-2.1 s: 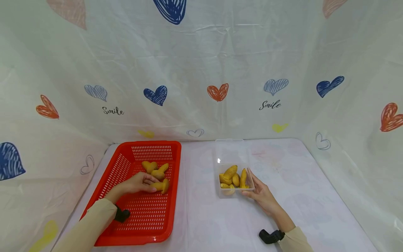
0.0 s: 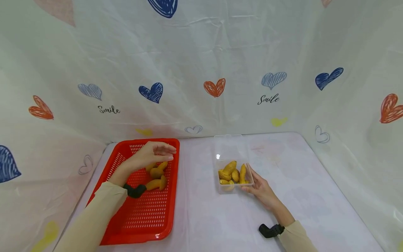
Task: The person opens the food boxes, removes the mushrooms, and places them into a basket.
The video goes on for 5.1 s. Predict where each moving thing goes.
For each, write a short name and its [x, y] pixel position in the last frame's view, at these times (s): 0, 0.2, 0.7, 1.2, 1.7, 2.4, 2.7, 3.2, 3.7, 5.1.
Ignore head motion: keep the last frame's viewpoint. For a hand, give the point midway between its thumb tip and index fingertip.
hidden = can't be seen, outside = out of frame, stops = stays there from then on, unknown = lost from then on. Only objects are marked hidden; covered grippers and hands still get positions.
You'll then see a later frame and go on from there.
yellow mushroom with thick stem: [228, 169] [228, 169] [228, 169] [228, 169] [228, 169] [230, 170] [230, 170] [232, 171] [233, 175] [236, 167]
left hand: [171, 156] [179, 157] [202, 159] [221, 159] [228, 165] [232, 168] [233, 169] [234, 172] [235, 177] [242, 165]

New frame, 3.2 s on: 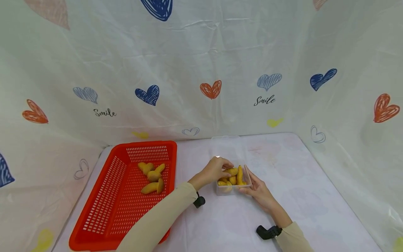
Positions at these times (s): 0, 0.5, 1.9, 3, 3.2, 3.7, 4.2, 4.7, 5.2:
yellow mushroom with thick stem: [230, 172] [230, 176] [233, 168] [195, 157] [182, 158] [159, 164] [142, 171] [137, 178] [136, 181]
left hand: [231, 173] [233, 179] [239, 166] [199, 151] [187, 151] [161, 158] [141, 164] [137, 172] [136, 175]

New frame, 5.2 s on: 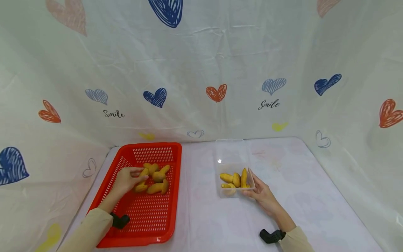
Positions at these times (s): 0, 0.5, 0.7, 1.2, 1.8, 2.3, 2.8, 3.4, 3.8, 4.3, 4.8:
left hand: [141, 175] [140, 178] [139, 178] [139, 177] [140, 173] [155, 162] [183, 156] [200, 153] [204, 153] [217, 155] [233, 164]

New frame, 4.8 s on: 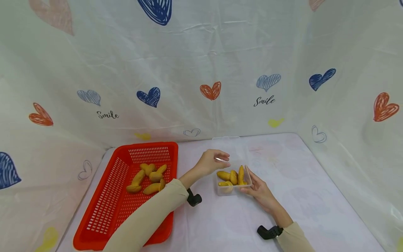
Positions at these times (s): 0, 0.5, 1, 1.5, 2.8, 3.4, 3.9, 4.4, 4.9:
yellow mushroom with long tapered stem: [241, 176] [241, 176] [241, 176] [242, 177] [243, 176] [243, 176] [238, 169] [230, 159] [215, 151]
left hand: [229, 162] [236, 169] [239, 171] [240, 172] [244, 174] [244, 173] [238, 165] [227, 155] [210, 148]

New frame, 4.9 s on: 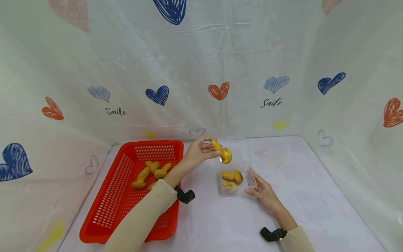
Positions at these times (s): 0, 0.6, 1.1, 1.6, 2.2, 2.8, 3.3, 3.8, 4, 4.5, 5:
yellow mushroom with long tapered stem: [222, 151] [194, 146] [173, 148] [165, 155] [166, 162] [167, 166] [168, 168] [170, 165] stops
left hand: [216, 147] [187, 143] [164, 146] [157, 155] [159, 162] [160, 166] [160, 165] [157, 161] [158, 158] [164, 147] [180, 141]

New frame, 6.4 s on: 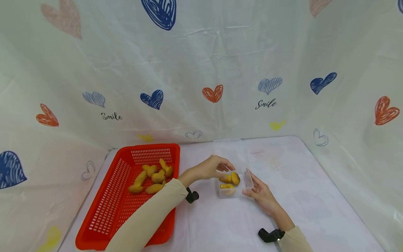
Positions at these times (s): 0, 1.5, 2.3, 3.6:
left hand: [229, 176] [229, 190] [231, 184] [231, 185]

